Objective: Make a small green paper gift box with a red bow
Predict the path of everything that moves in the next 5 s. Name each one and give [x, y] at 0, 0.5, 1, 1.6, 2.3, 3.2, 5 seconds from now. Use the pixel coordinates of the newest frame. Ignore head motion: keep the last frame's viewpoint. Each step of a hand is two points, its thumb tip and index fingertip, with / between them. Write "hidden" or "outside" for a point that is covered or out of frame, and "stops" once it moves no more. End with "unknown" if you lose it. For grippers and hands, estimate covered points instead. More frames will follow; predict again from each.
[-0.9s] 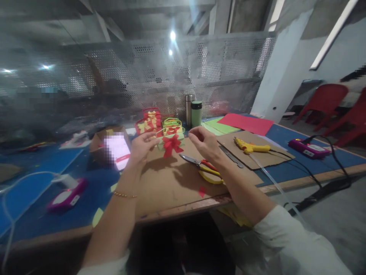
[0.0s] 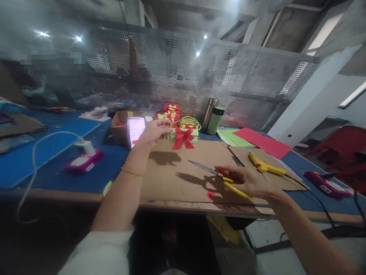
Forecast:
green paper gift box with red bow: [185, 137] [186, 140] [188, 143] [189, 144] [190, 144] [185, 137] [190, 132]
scissors with red and yellow handles: [220, 175] [208, 166] [206, 166] [207, 167] [209, 166] [225, 156] [214, 151]
left hand: [174, 131]/[171, 124] [176, 132]/[174, 125] [180, 135]/[178, 128] [181, 135]/[179, 128] [180, 136]/[179, 129] [174, 131]/[171, 125] [182, 121]/[179, 121]
right hand: [222, 185]/[213, 169] [210, 182]/[205, 167] [206, 180]/[202, 166] [205, 177]/[202, 166] [206, 176]/[204, 167] [227, 162]/[225, 155] [215, 155]/[214, 154]

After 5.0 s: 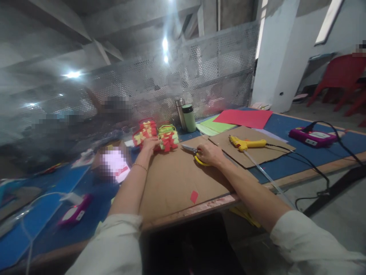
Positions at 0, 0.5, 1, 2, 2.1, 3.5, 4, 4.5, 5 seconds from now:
scissors with red and yellow handles: [195, 151] [195, 151] [196, 148] [207, 150] stops
light green paper sheet: [213, 126] [213, 126] [213, 126] [213, 126] [213, 126] [213, 126] [210, 126] [207, 126] [204, 127]
left hand: [158, 134]/[158, 135] [159, 136]/[158, 136] [155, 142]/[154, 139] [180, 168]/[185, 155] [180, 170]/[187, 155] [186, 181]/[189, 188] [186, 184]/[188, 190] stops
right hand: [197, 154]/[198, 153] [197, 154]/[197, 153] [199, 149]/[199, 146] [201, 162]/[202, 165] [195, 168]/[194, 172] unknown

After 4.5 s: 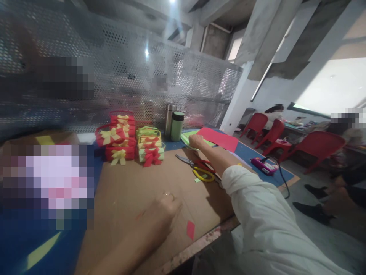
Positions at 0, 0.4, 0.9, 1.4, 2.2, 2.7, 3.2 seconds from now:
light green paper sheet: [191, 140] [190, 139] [188, 143] [192, 151] [188, 138] [175, 213] [162, 236]
left hand: [174, 208]/[176, 216] [174, 208]/[177, 216] [176, 207]/[178, 213] [185, 210]/[186, 213] [169, 187]/[172, 190] [114, 217]/[133, 204] outside

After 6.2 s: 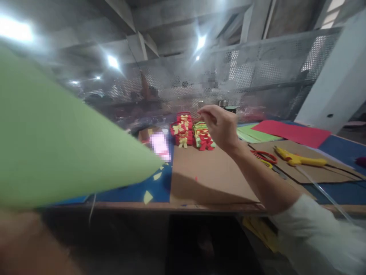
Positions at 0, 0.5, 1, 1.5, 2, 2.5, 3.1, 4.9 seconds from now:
light green paper sheet: hidden hidden hidden [217, 172] [212, 163] [210, 161] [215, 163] [219, 169]
right hand: [202, 115]/[195, 117] [151, 120]/[145, 120] [211, 89]/[197, 82] [254, 188]/[242, 175] [262, 186]/[254, 177] [242, 186]/[239, 170] [244, 197]/[244, 178] [252, 200]/[250, 184]

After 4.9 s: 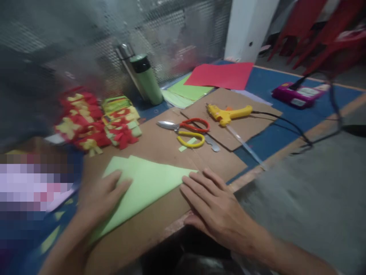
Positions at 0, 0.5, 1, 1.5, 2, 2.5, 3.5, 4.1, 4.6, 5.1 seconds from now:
light green paper sheet: [141, 186] [141, 189] [140, 190] [140, 190] [142, 189] [142, 188] [147, 184] [148, 180] [149, 180] [120, 163]
left hand: [133, 179]/[120, 189] [130, 181]/[122, 190] [130, 182]/[130, 180] [130, 181]/[131, 179] [130, 181]/[135, 170] [133, 180]/[139, 168] [139, 181]/[143, 176] [142, 179]/[144, 175] [143, 179]/[144, 173] [45, 208]/[40, 188]

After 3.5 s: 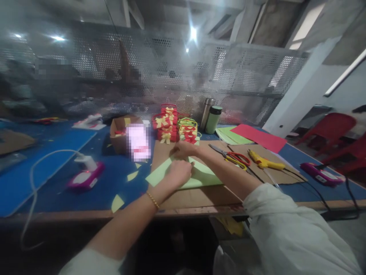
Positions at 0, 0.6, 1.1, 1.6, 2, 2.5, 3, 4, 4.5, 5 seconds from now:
light green paper sheet: [193, 174] [195, 172] [195, 173] [196, 149] [202, 151] [230, 176] [230, 179] [194, 184] [195, 186] [199, 175]
left hand: [192, 168]/[189, 168] [194, 169]/[190, 168] [194, 169]/[191, 167] [160, 149]/[156, 139] [186, 160]/[172, 137] [195, 184]/[185, 176] [200, 180]/[183, 168] [165, 177]/[168, 181] [156, 187]/[169, 185] [170, 177]/[161, 185]

